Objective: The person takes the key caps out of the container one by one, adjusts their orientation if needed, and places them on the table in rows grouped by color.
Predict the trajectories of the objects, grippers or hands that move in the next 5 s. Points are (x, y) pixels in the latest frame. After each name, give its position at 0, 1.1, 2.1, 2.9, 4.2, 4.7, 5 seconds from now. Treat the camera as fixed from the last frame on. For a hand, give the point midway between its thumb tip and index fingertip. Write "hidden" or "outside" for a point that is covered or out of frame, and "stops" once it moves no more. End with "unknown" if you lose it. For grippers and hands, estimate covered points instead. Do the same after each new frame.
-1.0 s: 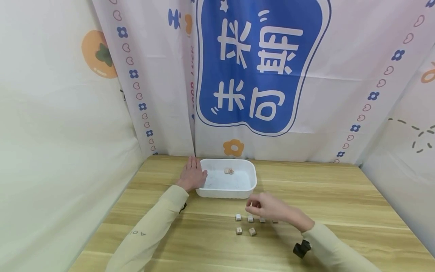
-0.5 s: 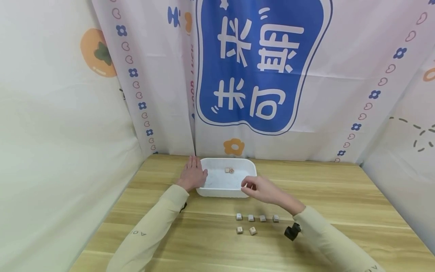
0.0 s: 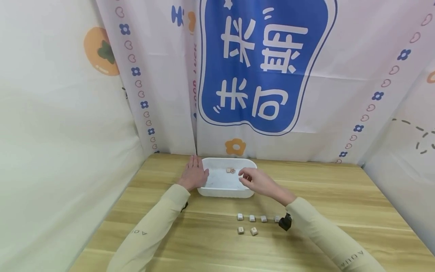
right hand: (232, 178) (224, 172) (226, 171) (226, 173) (222, 171) (220, 172) (218, 174)

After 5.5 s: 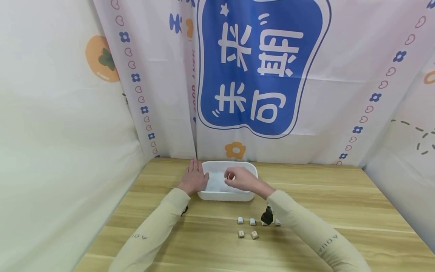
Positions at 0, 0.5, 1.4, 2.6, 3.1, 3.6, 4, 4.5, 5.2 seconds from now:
peach keycap: (229, 177) (229, 178) hidden (251, 197) (258, 205) (261, 213) (263, 220) (266, 229) (266, 231)
right hand: (219, 180) (220, 182) (229, 184) (242, 201) (249, 208) (257, 219) (258, 226) (257, 232) (258, 232)

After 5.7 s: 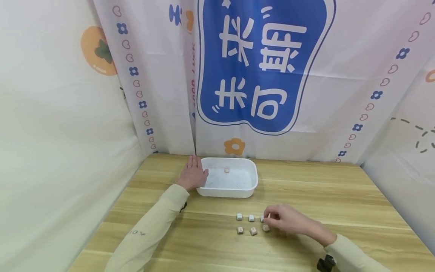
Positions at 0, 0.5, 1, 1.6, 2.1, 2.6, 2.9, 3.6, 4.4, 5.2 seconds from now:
right hand: (258, 220) (251, 207) (242, 192) (231, 179) (227, 176) (225, 172) (224, 171) (220, 171) stops

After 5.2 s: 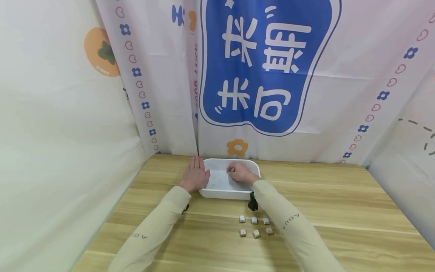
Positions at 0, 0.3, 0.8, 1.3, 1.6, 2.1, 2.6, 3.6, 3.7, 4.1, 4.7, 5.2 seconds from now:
peach keycap: (231, 170) (232, 170) (233, 170) (234, 170) (233, 169) (234, 167) (236, 168) (248, 186) (250, 187) (257, 195) (268, 209) (276, 220)
right hand: (223, 173) (222, 173) (224, 174) (225, 175) (225, 173) (223, 170) (226, 172) (239, 189) (242, 192) (249, 198) (260, 212) (267, 222)

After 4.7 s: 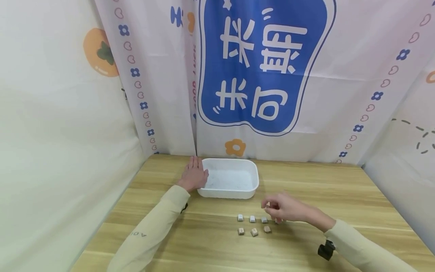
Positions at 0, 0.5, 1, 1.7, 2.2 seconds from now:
peach keycap: (266, 207) (273, 218) (276, 225) (278, 230) (280, 230)
right hand: (258, 210) (265, 221) (268, 228) (269, 234) (271, 230)

